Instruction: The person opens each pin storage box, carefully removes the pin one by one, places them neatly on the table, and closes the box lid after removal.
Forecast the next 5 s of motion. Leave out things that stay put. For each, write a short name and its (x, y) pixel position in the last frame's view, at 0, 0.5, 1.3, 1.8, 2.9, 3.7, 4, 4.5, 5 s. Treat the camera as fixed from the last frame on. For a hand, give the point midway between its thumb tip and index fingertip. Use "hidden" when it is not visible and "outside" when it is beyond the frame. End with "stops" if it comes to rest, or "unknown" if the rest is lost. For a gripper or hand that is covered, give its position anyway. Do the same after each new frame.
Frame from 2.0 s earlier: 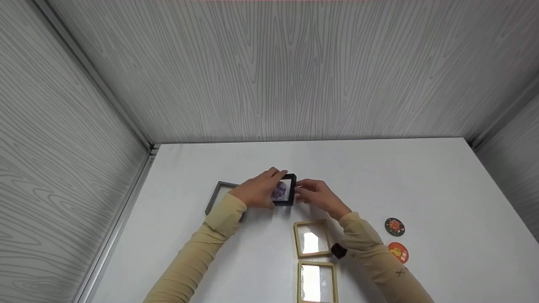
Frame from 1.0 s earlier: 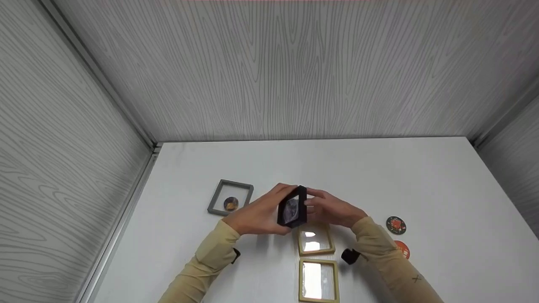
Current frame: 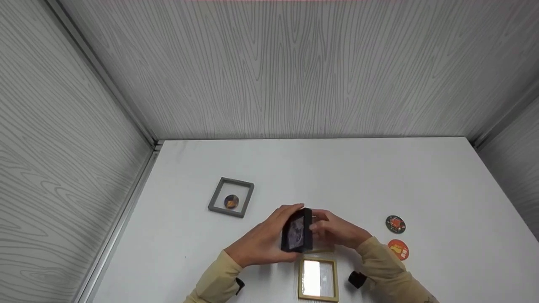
black square pin box: (297, 231) (298, 235) (297, 238) (288, 240) (271, 249) (263, 257) stops
round purple pin: (296, 233) (295, 237) hidden hidden (268, 251) (262, 257) stops
left hand: (298, 225) (298, 229) (295, 232) (286, 232) (266, 238) (254, 246) stops
right hand: (298, 219) (298, 224) (297, 227) (293, 223) (275, 245) (266, 255) (267, 256) (267, 257) (263, 254)

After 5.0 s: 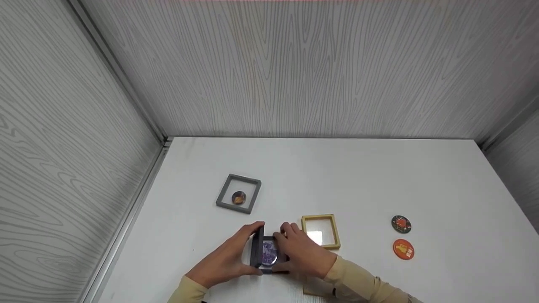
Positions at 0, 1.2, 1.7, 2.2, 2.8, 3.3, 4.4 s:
round purple pin: (268, 252) hidden (278, 242) (361, 212) (377, 216) (370, 217) (371, 218)
right hand: (269, 249) (258, 249) (274, 239) (351, 208) (368, 211) (361, 213) (361, 212)

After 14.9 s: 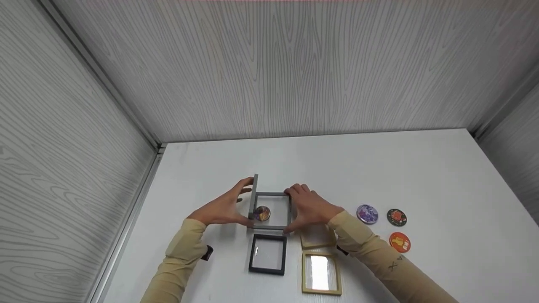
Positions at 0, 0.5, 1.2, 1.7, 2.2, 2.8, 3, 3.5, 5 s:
small orange and dark blue pin: (262, 214) (263, 216) (263, 216) (264, 216) (261, 216) (270, 212) (273, 211) (280, 207) (362, 234)
right hand: (281, 207) (282, 209) (280, 208) (262, 205) (254, 215) (252, 218) (253, 217) (275, 209) (355, 232)

